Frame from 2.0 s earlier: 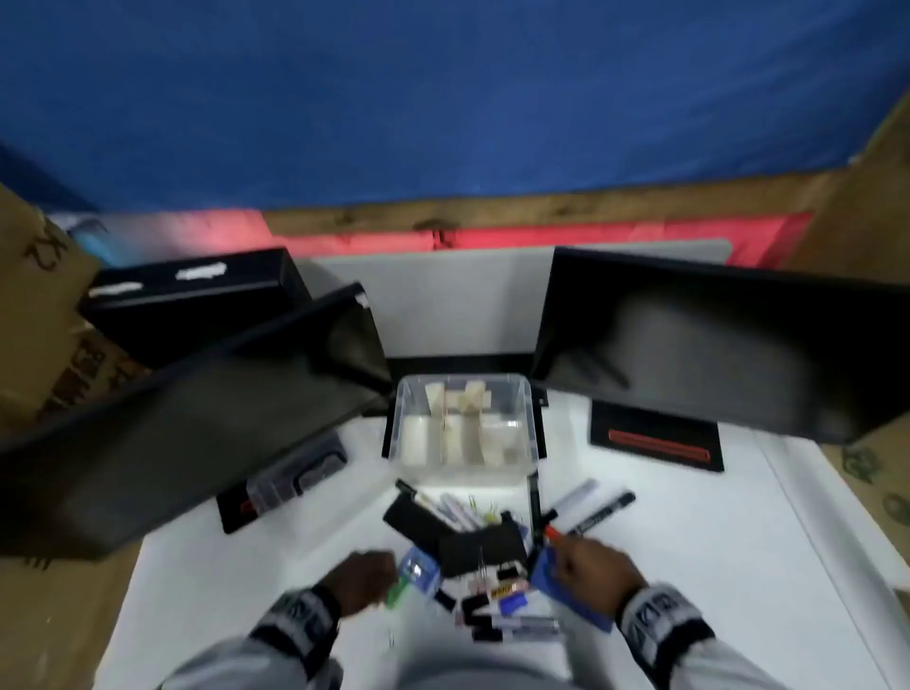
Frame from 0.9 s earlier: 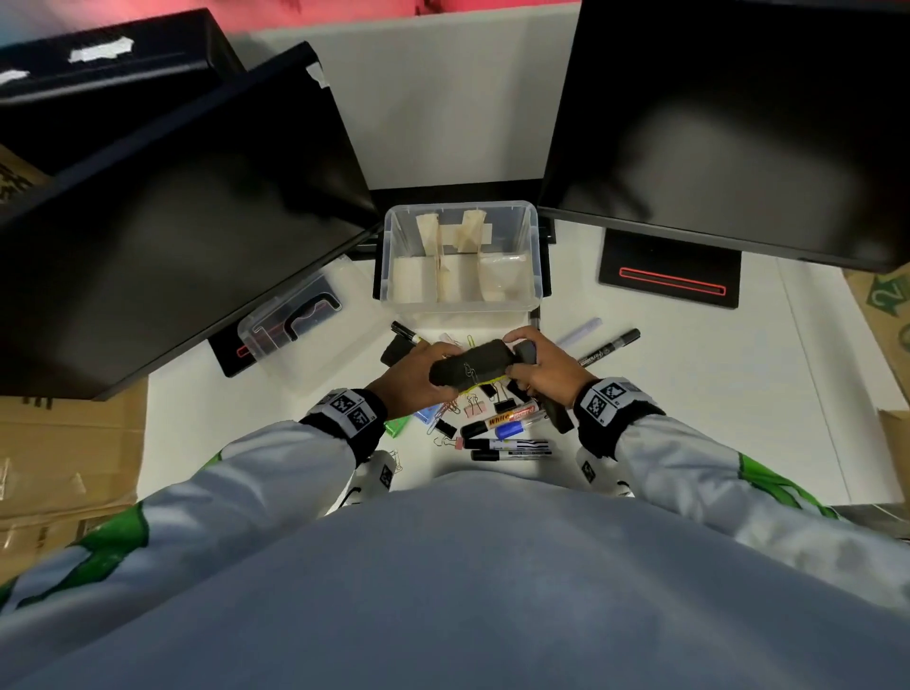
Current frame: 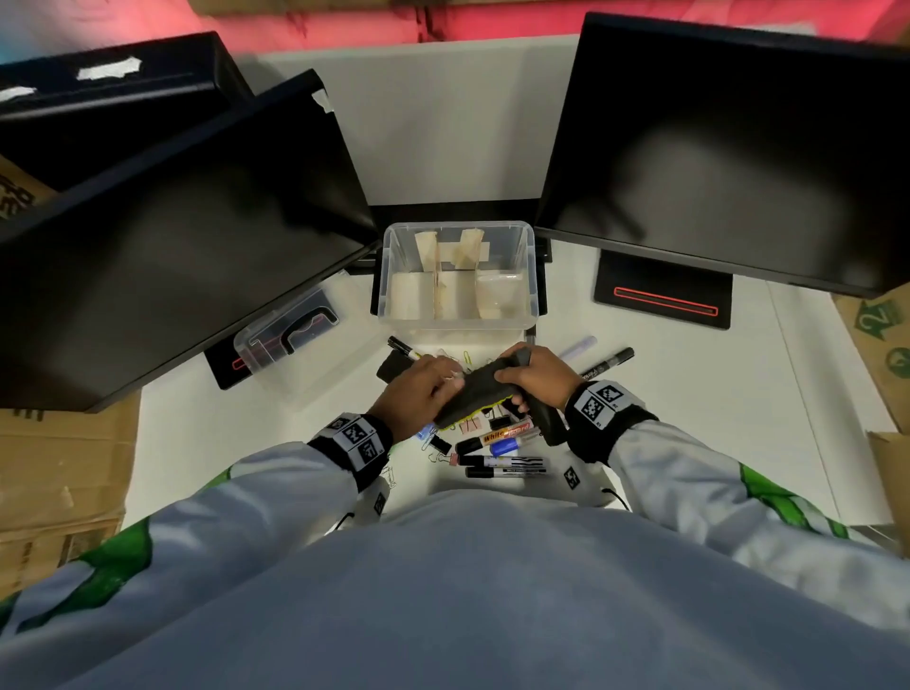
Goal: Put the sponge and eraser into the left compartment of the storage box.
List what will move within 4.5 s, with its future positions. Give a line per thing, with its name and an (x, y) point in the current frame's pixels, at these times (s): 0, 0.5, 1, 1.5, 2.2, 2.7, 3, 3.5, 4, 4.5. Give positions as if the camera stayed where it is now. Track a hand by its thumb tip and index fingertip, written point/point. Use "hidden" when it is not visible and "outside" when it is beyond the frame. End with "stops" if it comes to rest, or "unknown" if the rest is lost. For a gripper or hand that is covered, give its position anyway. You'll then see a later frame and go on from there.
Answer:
blue eraser with dark felt: (539, 398) (475, 279) (414, 244) (415, 281) (409, 287) stops
yellow and black sponge: (473, 393) (394, 269) (388, 242) (404, 280) (391, 285) stops
purple and orange eraser with black felt: (394, 367) (394, 367) (394, 367) (394, 367) (399, 370) (409, 376) (418, 359) (420, 222) hidden hidden
left hand: (458, 382)/(457, 368) (399, 266)/(388, 267) (398, 237)/(390, 241) (395, 272)/(391, 272) (391, 383)/(403, 348) (402, 362)/(407, 356) (368, 310)/(367, 303) (399, 296)/(401, 274) (393, 304)/(382, 271) (395, 302)/(382, 278)
right hand: (494, 374)/(499, 371) (462, 236)/(473, 232) (402, 209)/(420, 206) (429, 257)/(411, 238) (416, 370)/(406, 371) (419, 374)/(424, 356) (432, 363)/(427, 348) (410, 223)/(418, 219) (415, 285)/(417, 255) (417, 298)/(421, 271)

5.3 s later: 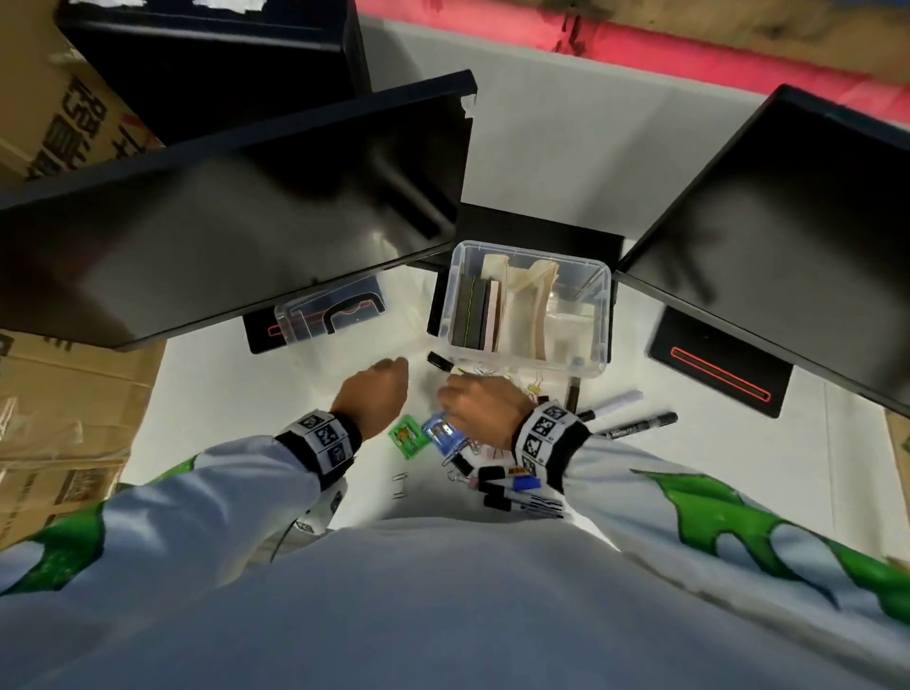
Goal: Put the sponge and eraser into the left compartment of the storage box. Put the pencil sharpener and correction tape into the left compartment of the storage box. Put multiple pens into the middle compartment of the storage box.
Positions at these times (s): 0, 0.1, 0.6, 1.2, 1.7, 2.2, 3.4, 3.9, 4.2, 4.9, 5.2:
green pencil sharpener: (408, 435) (415, 441) (416, 417) (478, 273) (477, 283) (477, 291) stops
blue pencil sharpener: (444, 434) (439, 435) (442, 421) (477, 320) (487, 325) stops
bunch of white markers with black caps: (520, 499) (520, 499) (520, 499) (520, 499) (520, 499) (520, 499) (526, 472) (516, 447) (536, 374) (528, 284) (520, 296)
bunch of markers with blue cap: (529, 482) (529, 482) (529, 482) (529, 482) (529, 482) (529, 482) (579, 530) (567, 517) (566, 431) (579, 335) (593, 335)
left hand: (397, 381)/(396, 380) (413, 425)/(406, 403) (423, 422)/(414, 396) (480, 297)/(485, 255) (498, 301)/(502, 299) (459, 390)/(481, 371) (502, 478)/(511, 453) (504, 466)/(509, 432) (539, 408)/(527, 409) (540, 314)/(525, 309) (539, 309)/(537, 280)
right hand: (451, 411)/(448, 402) (450, 436)/(438, 405) (459, 433)/(445, 400) (482, 335)/(490, 304) (542, 396)/(544, 398) (530, 424)/(541, 400) (568, 513)/(572, 481) (587, 538)/(581, 516) (581, 467)/(584, 446) (575, 351)/(572, 342) (594, 345)/(591, 336)

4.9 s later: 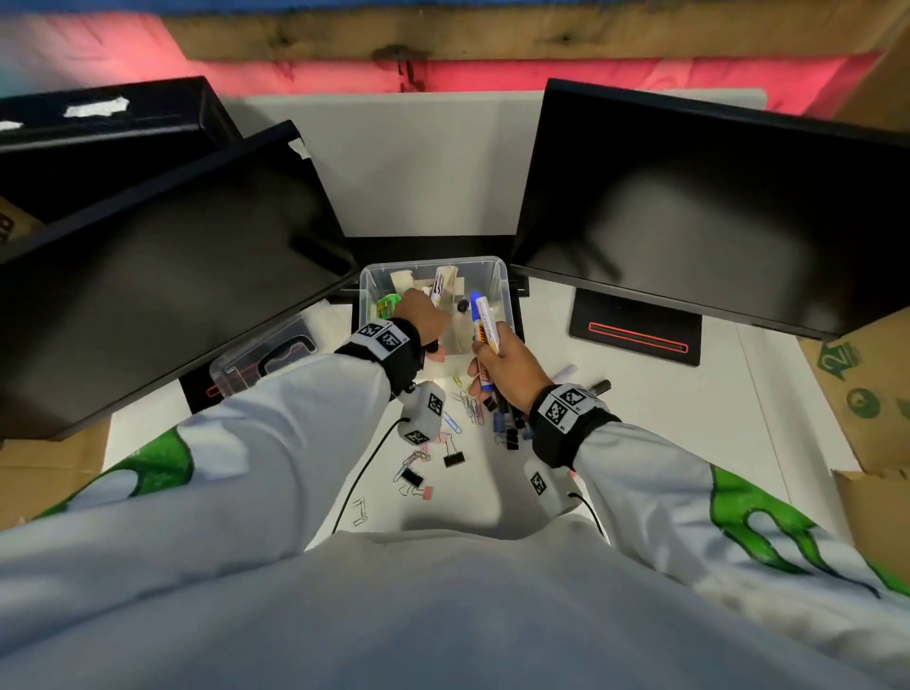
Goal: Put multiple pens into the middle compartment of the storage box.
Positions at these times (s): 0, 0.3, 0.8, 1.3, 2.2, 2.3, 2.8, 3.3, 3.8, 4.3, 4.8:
bunch of white markers with black caps: (437, 293) (433, 306) (426, 327) stops
bunch of markers with blue cap: (485, 327) (498, 324) (427, 310) (436, 324) stops
black marker: (599, 387) (599, 387) (599, 387) (599, 387) (599, 387) (599, 387) (599, 387) (581, 422) (557, 429) (597, 335) (475, 295)
red marker: (542, 431) (542, 431) (542, 431) (542, 431) (542, 431) (542, 431) (542, 431) (542, 431) (554, 439) (584, 339) (468, 312)
pale lavender pen: (563, 373) (563, 373) (563, 373) (563, 373) (563, 373) (563, 373) (563, 373) (563, 373) (560, 371) (569, 341) (430, 297)
slim black pen: (509, 389) (509, 389) (509, 389) (509, 389) (509, 389) (509, 389) (509, 389) (512, 368) (543, 355) (556, 347) hidden
left hand: (443, 316)/(432, 315) (443, 312)/(438, 287) (380, 311)/(379, 285) (381, 326)/(368, 278) (383, 329)/(363, 273) (383, 330)/(364, 274) (428, 294)/(436, 271) (528, 395)/(528, 378) (535, 391)/(536, 370) (547, 378)/(540, 368) (428, 318)/(421, 307)
right hand: (476, 341)/(476, 334) (491, 331)/(491, 325) (418, 297)/(429, 297) (451, 284)/(460, 278) (432, 293)/(430, 270) (438, 317)/(429, 292) (561, 318)/(550, 313) (594, 423)/(588, 412) (563, 453)/(564, 437) (568, 345)/(573, 331) (458, 316)/(456, 314)

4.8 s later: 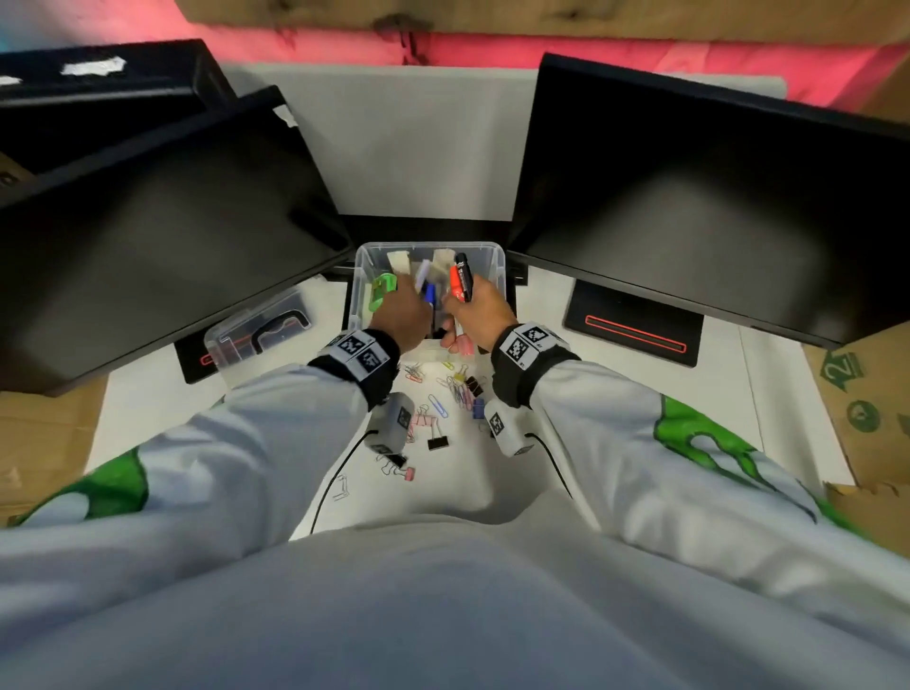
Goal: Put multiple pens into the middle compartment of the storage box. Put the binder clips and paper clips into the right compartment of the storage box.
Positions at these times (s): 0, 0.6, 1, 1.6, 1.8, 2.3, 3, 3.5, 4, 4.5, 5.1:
black marker: (465, 279) (446, 275) (434, 303) stops
red marker: (458, 296) (441, 291) (417, 302) stops
black binder clip: (397, 460) (397, 460) (397, 459) (407, 422) (412, 404) (421, 378) (437, 333) hidden hidden hidden hidden
black binder clip: (438, 441) (438, 441) (438, 441) (438, 441) (438, 441) (438, 441) (438, 441) (438, 441) (438, 441) (437, 443) (438, 415)
black binder clip: (496, 427) (496, 427) (496, 427) (509, 421) (525, 405) hidden hidden hidden hidden hidden hidden
black binder clip: (473, 386) (473, 386) (473, 386) (473, 386) (473, 386) (473, 386) (473, 386) (473, 386) (471, 385) (483, 383) (499, 377)
blue binder clip: (478, 407) (478, 407) (478, 407) (478, 407) (478, 407) (478, 407) (468, 377) hidden hidden hidden hidden
left hand: (417, 299)/(411, 288) (383, 309)/(391, 314) (392, 450)/(396, 443) (406, 429)/(405, 415) (414, 411)/(415, 396) (435, 422)/(418, 402) (452, 337)/(442, 333) (456, 269)/(460, 245) (448, 386)/(446, 390) (428, 445)/(437, 432) (440, 420)/(441, 406)
right hand: (445, 299)/(444, 296) (434, 292)/(432, 298) (441, 354)/(432, 346) (513, 431)/(508, 414) (524, 416)/(516, 406) (484, 381)/(511, 392) (471, 373)/(482, 375) (470, 272)/(477, 251) (473, 377)/(469, 380) (484, 384)/(495, 390) (492, 372)/(498, 374)

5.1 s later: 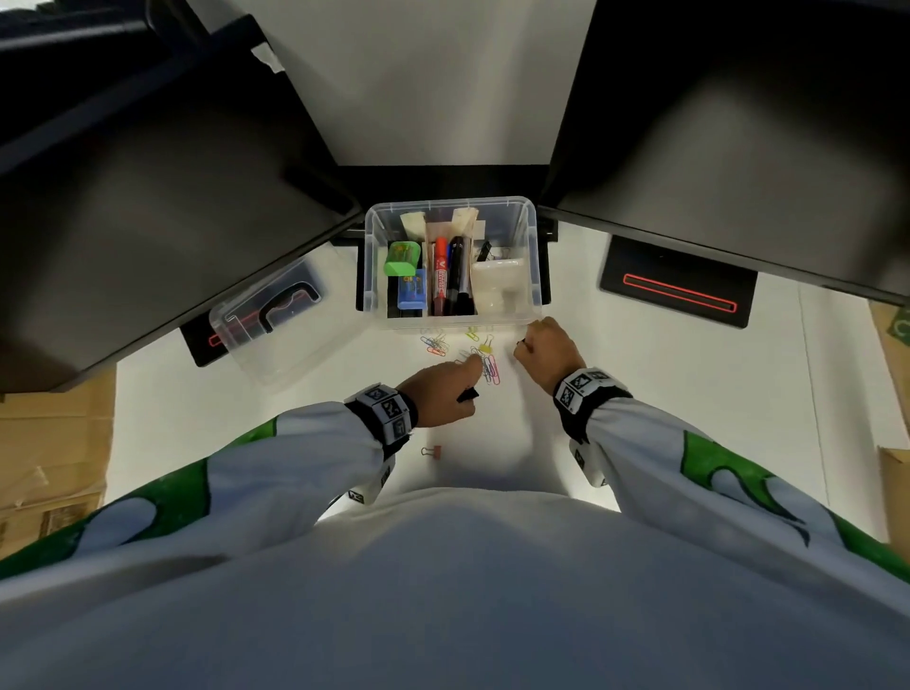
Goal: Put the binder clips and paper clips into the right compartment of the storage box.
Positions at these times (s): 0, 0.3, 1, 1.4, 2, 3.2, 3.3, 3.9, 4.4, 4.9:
black binder clip: (466, 394) (477, 383) (506, 350) hidden hidden hidden hidden hidden hidden hidden
black binder clip: (528, 344) (535, 328) (557, 277) hidden hidden hidden hidden hidden hidden hidden
pink binder clip: (434, 451) (434, 451) (434, 451) (434, 451) (434, 451) (480, 283) (498, 239) (497, 249) hidden hidden
left hand: (469, 400)/(470, 384) (489, 358)/(485, 349) (529, 349)/(515, 343) (505, 249)/(489, 226) (439, 434)/(434, 418) (496, 287)/(490, 281) (504, 241)/(499, 238) (411, 336)/(414, 312) (400, 278)/(404, 263) (397, 356)/(391, 337)
right hand: (522, 345)/(530, 347) (534, 353)/(531, 366) (536, 273)/(541, 296) (525, 217)/(507, 210) (489, 379)/(483, 362) (490, 378)/(482, 367) (495, 380)/(487, 375) (465, 374)/(457, 344) (428, 379)/(429, 334) (490, 389)/(495, 358)

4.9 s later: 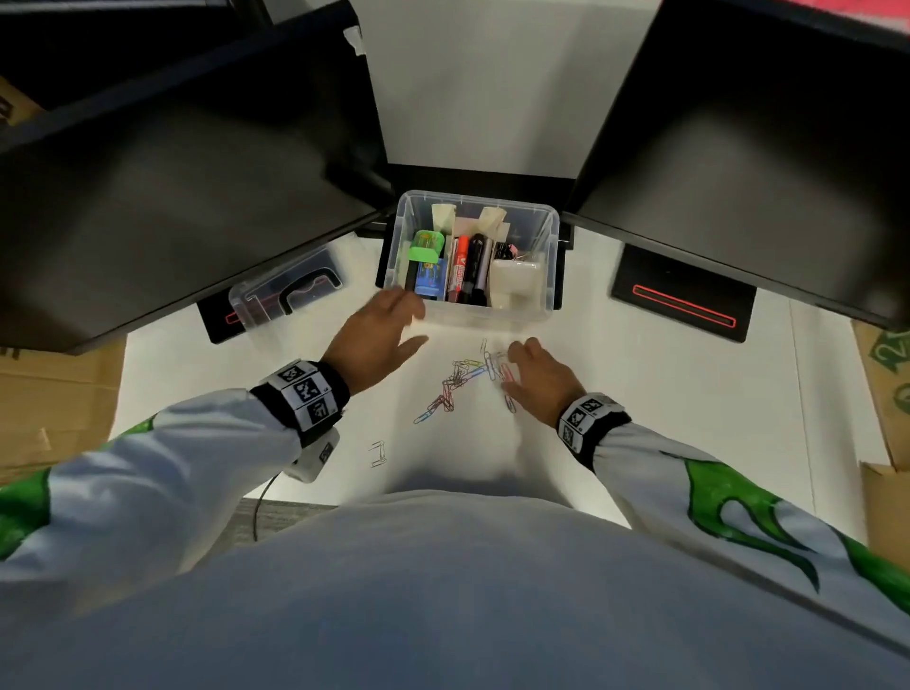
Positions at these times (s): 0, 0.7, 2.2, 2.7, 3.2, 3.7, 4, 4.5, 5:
bunch of colored paper clips: (486, 368) (477, 368) (537, 253) (507, 299) stops
bunch of colored paper clips: (444, 396) (444, 396) (444, 396) (444, 396) (462, 383) (460, 384) (470, 378) (539, 257) (510, 297)
left hand: (423, 341)/(419, 322) (431, 412)/(425, 383) (529, 270)/(525, 259) (471, 348)/(475, 335) (444, 404)/(460, 364) (440, 380)/(443, 379) (449, 377)/(448, 379) (534, 261)/(531, 258) (466, 345)/(462, 344)
right hand: (505, 382)/(510, 354) (484, 385)/(499, 338) (541, 262)/(548, 260) (506, 340)/(501, 337) (460, 410)/(479, 360) (478, 391)/(476, 386) (497, 387)/(496, 387) (542, 273)/(538, 271) (511, 331)/(514, 331)

